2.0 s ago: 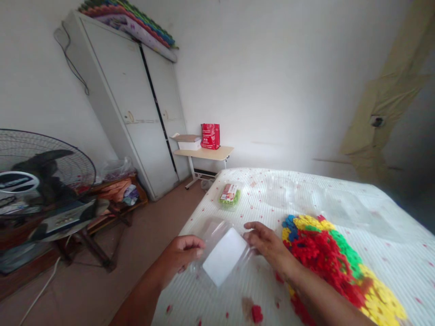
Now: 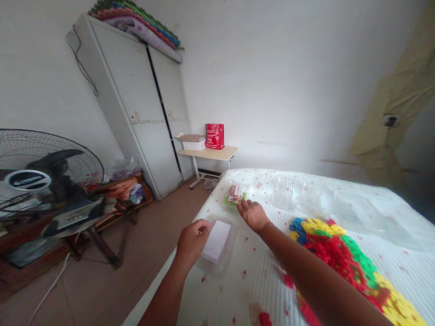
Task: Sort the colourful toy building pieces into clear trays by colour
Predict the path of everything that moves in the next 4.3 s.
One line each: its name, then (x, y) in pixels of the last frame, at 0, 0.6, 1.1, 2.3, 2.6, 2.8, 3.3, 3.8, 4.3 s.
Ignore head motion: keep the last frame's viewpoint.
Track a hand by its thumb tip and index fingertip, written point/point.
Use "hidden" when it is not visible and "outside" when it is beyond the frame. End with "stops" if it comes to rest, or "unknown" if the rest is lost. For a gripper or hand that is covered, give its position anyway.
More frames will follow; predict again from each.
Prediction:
clear plastic lid with printed label: (236, 193) (256, 212) (289, 242) (421, 247) (419, 248) (421, 248) (418, 247) (421, 241) (376, 249)
clear plastic tray: (235, 199) (254, 219) (285, 255) (352, 245) (359, 250) (365, 249) (370, 252) (316, 228) (293, 228)
bunch of light green building pieces: (236, 199) (252, 219) (272, 241) (337, 261) (343, 271) (346, 281) (338, 278) stops
left hand: (206, 231)/(211, 228) (245, 236)/(250, 236) (265, 234)/(284, 235) (348, 239)/(323, 213) (356, 250)/(334, 216) (361, 259)/(342, 220) (359, 265)/(340, 221) (289, 216)/(286, 206) (279, 224)/(273, 219)
right hand: (242, 210)/(240, 208) (269, 228)/(267, 229) (317, 290)/(302, 277) outside outside outside outside outside (419, 300)/(409, 288)

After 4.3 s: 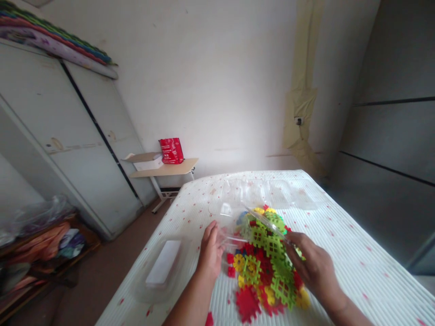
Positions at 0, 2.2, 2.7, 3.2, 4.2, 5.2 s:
clear plastic lid with printed label: (264, 222) hidden hidden (255, 216) (163, 267) (160, 265)
clear plastic tray: (227, 225) hidden hidden (215, 196) stops

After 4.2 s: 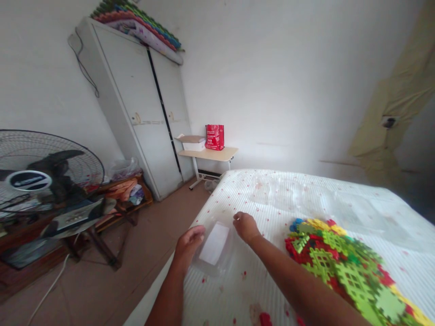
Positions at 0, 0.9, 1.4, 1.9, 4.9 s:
pile of colourful building pieces: (342, 270) (342, 270) (342, 270) (342, 270) (342, 292)
right hand: (237, 222)/(233, 221) (236, 225)/(233, 222) outside outside unknown

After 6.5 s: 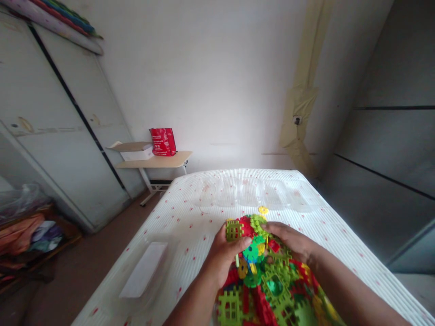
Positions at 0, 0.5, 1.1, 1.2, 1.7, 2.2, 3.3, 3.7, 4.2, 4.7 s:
pile of colourful building pieces: (262, 273) (266, 276) (260, 272) (260, 272) (259, 272) (265, 275) (261, 284) (256, 270) (256, 271) (258, 274)
left hand: (253, 239)/(245, 224) (253, 239)/(238, 219) (231, 267)/(228, 226) (234, 265)/(232, 226) (249, 256)/(238, 216) (254, 246)/(251, 226) (239, 323)/(258, 304) (257, 317)/(255, 267) (255, 276)/(241, 241) (245, 271)/(233, 236)
right hand: (262, 227)/(255, 227) (269, 223)/(261, 229) (265, 237)/(254, 224) (262, 242)/(248, 226) (255, 240)/(245, 221) (262, 229)/(256, 220) outside/(299, 282) (279, 290)/(276, 251) (262, 260)/(262, 226) (243, 240)/(239, 216)

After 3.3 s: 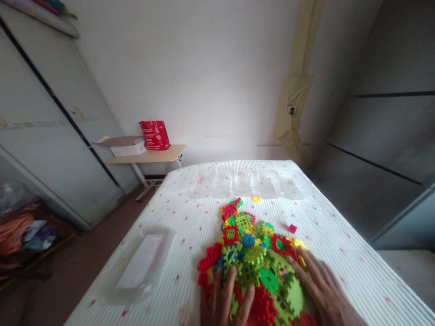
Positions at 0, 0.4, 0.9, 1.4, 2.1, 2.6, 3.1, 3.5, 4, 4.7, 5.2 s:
pile of colourful building pieces: (255, 267) (250, 254) (249, 255) (251, 258) (254, 257) (254, 258) (257, 257) (258, 257) (249, 260) (244, 257) (246, 257)
left hand: (235, 302)/(251, 284) (251, 296)/(249, 251) (249, 260)/(235, 229) (239, 256)/(227, 224) (219, 245)/(212, 224) (233, 230)/(228, 220) (237, 228)/(235, 217) (238, 244)/(242, 233) (204, 260)/(214, 256) (223, 240)/(227, 227) (243, 245)/(245, 227)
right hand: (300, 307)/(291, 263) (271, 271)/(269, 236) (255, 244)/(255, 213) (236, 227)/(233, 204) (290, 225)/(292, 223) (251, 225)/(252, 223) (249, 222)/(246, 212) (246, 223)/(244, 210) (237, 236)/(230, 222) (276, 294)/(274, 250) (258, 252)/(260, 217)

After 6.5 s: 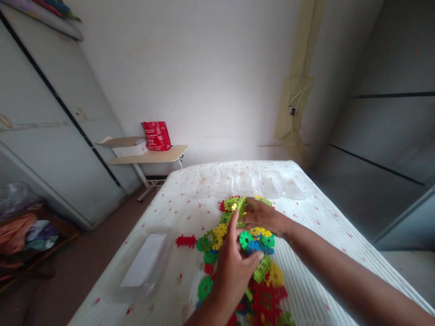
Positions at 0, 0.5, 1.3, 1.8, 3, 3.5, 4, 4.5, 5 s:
left hand: (257, 253)/(235, 216) (219, 240)/(219, 228) (227, 310)/(241, 279) (256, 315)/(249, 264) (221, 273)/(220, 246) (211, 282)/(220, 263) (206, 276)/(213, 257) (208, 261)/(207, 241) (210, 251)/(209, 235)
right hand: (240, 220)/(237, 210) (269, 216)/(265, 211) (282, 294)/(258, 238) (275, 305)/(269, 255) (257, 257)/(245, 236) unknown

